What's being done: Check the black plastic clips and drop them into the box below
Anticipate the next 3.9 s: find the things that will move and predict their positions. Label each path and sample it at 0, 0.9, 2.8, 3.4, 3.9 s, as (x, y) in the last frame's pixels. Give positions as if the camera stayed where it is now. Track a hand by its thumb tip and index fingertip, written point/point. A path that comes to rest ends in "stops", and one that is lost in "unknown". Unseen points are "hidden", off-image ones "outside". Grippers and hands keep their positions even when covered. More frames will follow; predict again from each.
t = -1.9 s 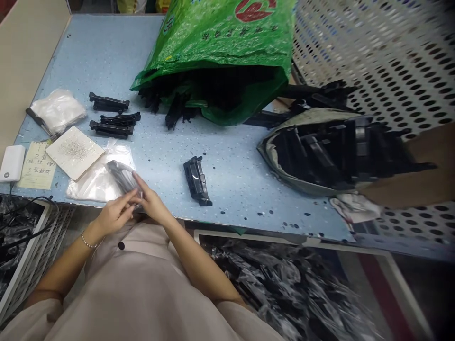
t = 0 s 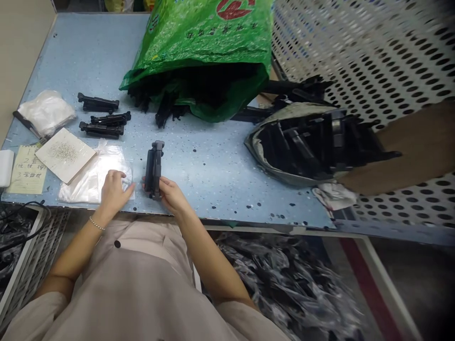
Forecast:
black plastic clip: (102, 131) (102, 131) (102, 131) (106, 127) (154, 155)
black plastic clip: (111, 119) (111, 119) (111, 119) (119, 117) (146, 115)
clear plastic bag: (117, 170) (120, 180) hidden hidden hidden
left hand: (129, 181)/(124, 176) (108, 185)/(119, 182) (141, 206)/(151, 196) (114, 134)/(113, 117) (145, 132)/(155, 148)
right hand: (153, 179)/(147, 179) (148, 176)/(144, 177) (201, 234)/(203, 232) (183, 182)/(177, 181) (173, 154)/(169, 148)

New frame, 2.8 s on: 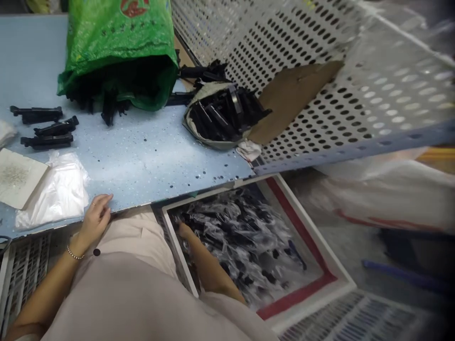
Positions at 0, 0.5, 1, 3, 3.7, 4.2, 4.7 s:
black plastic clip: (47, 142) (54, 140) (94, 157) (94, 150) (116, 180) (103, 175) (103, 175)
black plastic clip: (57, 128) (67, 127) (84, 122) (84, 122) (86, 125) (82, 162) (89, 166)
left hand: (107, 209)/(113, 196) (67, 146)/(62, 129) (85, 139)/(103, 151) (102, 149)/(106, 149) (121, 192)/(135, 187) (91, 164)/(86, 149) (98, 167)/(94, 151)
right hand: (172, 214)/(174, 212) (136, 175)/(132, 175) (117, 153)/(115, 148) (107, 170)/(112, 182) (90, 136)/(82, 135) (101, 156)/(100, 157) (108, 158)/(109, 158)

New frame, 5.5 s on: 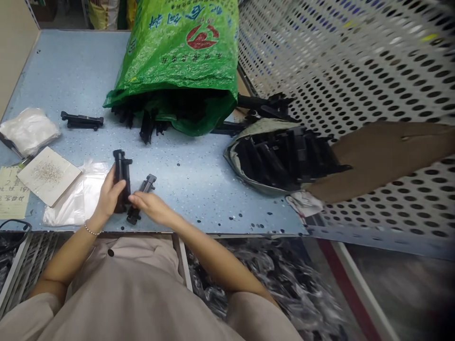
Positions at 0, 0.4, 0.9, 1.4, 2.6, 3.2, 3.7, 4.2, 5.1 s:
black plastic clip: (122, 180) (136, 205) (134, 210) stops
black plastic clip: (147, 126) (145, 124) (129, 187) (122, 185) (167, 201) stops
black plastic clip: hidden hidden hidden hidden (149, 138) (120, 186) (102, 181) (116, 203) hidden
left hand: (123, 180)/(119, 163) (130, 193)/(129, 183) (137, 180)/(134, 176) (128, 177)/(129, 179) (126, 179)/(120, 166) (124, 177)/(124, 169) (105, 175)/(106, 178) (116, 194)/(109, 185) (119, 175)/(122, 174)
right hand: (130, 192)/(136, 204) (144, 138)/(147, 129) (138, 165)/(142, 173) (126, 212)/(130, 212) (156, 143)/(158, 151) (124, 167)/(128, 168) (122, 181)/(128, 183) unknown

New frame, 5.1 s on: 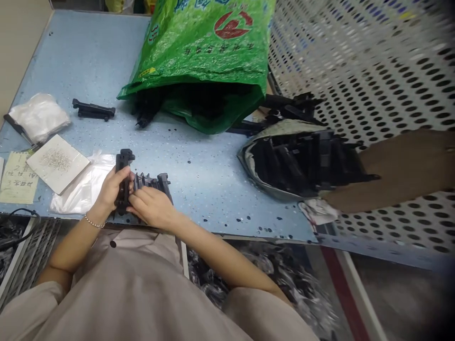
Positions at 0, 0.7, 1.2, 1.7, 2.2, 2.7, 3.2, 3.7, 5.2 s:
black plastic clip: (164, 188) (200, 199) (213, 202) stops
black plastic clip: (151, 183) (181, 198) (193, 194) stops
black plastic clip: hidden (158, 193) (158, 193) (158, 193) (158, 193) (158, 193) (158, 193) (158, 193) (121, 212)
black plastic clip: (124, 180) (133, 194) (128, 227) (131, 178) (117, 174) (106, 207) (295, 220) hidden hidden
clear plastic bag: hidden hidden hidden (100, 184) (95, 186) (98, 190) (314, 219) hidden hidden
left hand: (131, 167)/(132, 167) (137, 184)/(131, 180) (138, 204)/(143, 216) (99, 190)/(96, 193) (84, 196)/(84, 196) (90, 210)/(97, 194) (123, 209)/(127, 197) (119, 194)/(114, 192) (103, 203)/(106, 188)
right hand: (127, 212)/(132, 203) (177, 200)/(170, 186) (154, 219)/(144, 209) (137, 197)/(128, 193) (121, 190)/(121, 188) (116, 208)/(110, 215) (257, 236)/(257, 235) (232, 256)/(233, 247) (125, 223)/(122, 206)

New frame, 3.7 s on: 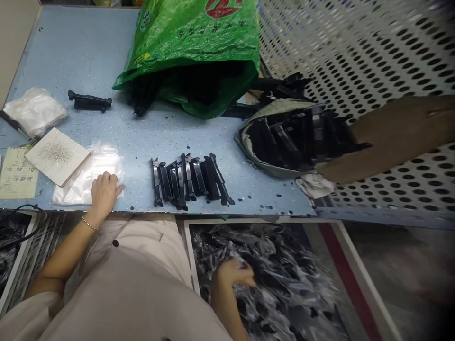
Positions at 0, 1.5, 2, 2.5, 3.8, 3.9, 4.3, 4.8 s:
black plastic clip: (177, 184) (177, 184) (177, 184) (177, 184) (110, 201) (109, 197) (268, 196) hidden
black plastic clip: (160, 182) (126, 200) (292, 211) hidden hidden hidden hidden hidden
clear plastic bag: (105, 166) (106, 170) (313, 207) hidden hidden hidden hidden hidden
clear plastic bag: hidden hidden hidden (103, 173) (101, 174) (103, 179) (277, 191) hidden
left hand: (122, 184)/(116, 182) (106, 192)/(110, 173) (119, 193)/(120, 181) (104, 186)/(103, 189) (93, 194)/(97, 174) (102, 204)/(109, 186) (112, 191)/(110, 182) (103, 184)/(102, 187)
right hand: (238, 233)/(238, 226) (131, 208)/(125, 194) (257, 220)/(246, 212) (210, 230)/(217, 244) (117, 204)/(112, 188) (115, 200)/(114, 179) (224, 206)/(224, 204) (197, 244)/(208, 255)

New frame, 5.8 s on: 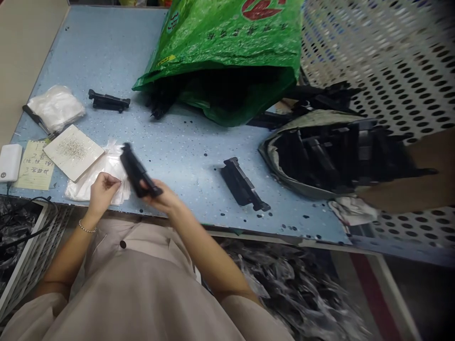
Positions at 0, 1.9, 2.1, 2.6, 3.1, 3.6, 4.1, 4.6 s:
black plastic clip: (243, 184) (243, 184) (243, 184) (149, 172) (123, 176) (116, 194) (123, 180) (375, 274)
clear plastic bag: hidden (119, 170) (119, 170) (114, 174) (109, 176) (112, 173) (123, 173) (385, 273)
left hand: (117, 183)/(112, 181) (119, 184)/(116, 186) (115, 182)/(110, 184) (111, 181)/(109, 183) (103, 181)/(97, 180) (92, 183)/(98, 172) (121, 208)/(133, 193) (142, 199)/(150, 187)
right hand: (141, 181)/(138, 181) (226, 265)/(239, 283) (251, 213)/(251, 208) (152, 178)/(146, 175) (129, 179)/(126, 176) (124, 197)/(118, 196) (133, 185)/(137, 169) (358, 287)/(346, 292)

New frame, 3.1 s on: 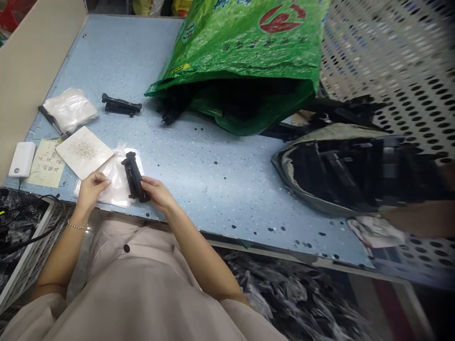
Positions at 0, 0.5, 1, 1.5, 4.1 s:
black plastic clip: (134, 177) (125, 195) (134, 180) (407, 303) hidden
clear plastic bag: (117, 176) (121, 174) (132, 175) (411, 300) hidden
left hand: (111, 181)/(105, 179) (100, 183)/(107, 172) (127, 209)/(141, 195) (149, 202)/(158, 190) (160, 95)/(155, 78)
right hand: (137, 181)/(134, 178) (131, 198)/(125, 197) (141, 187)/(145, 172) (379, 313)/(365, 317) (222, 146)/(218, 141)

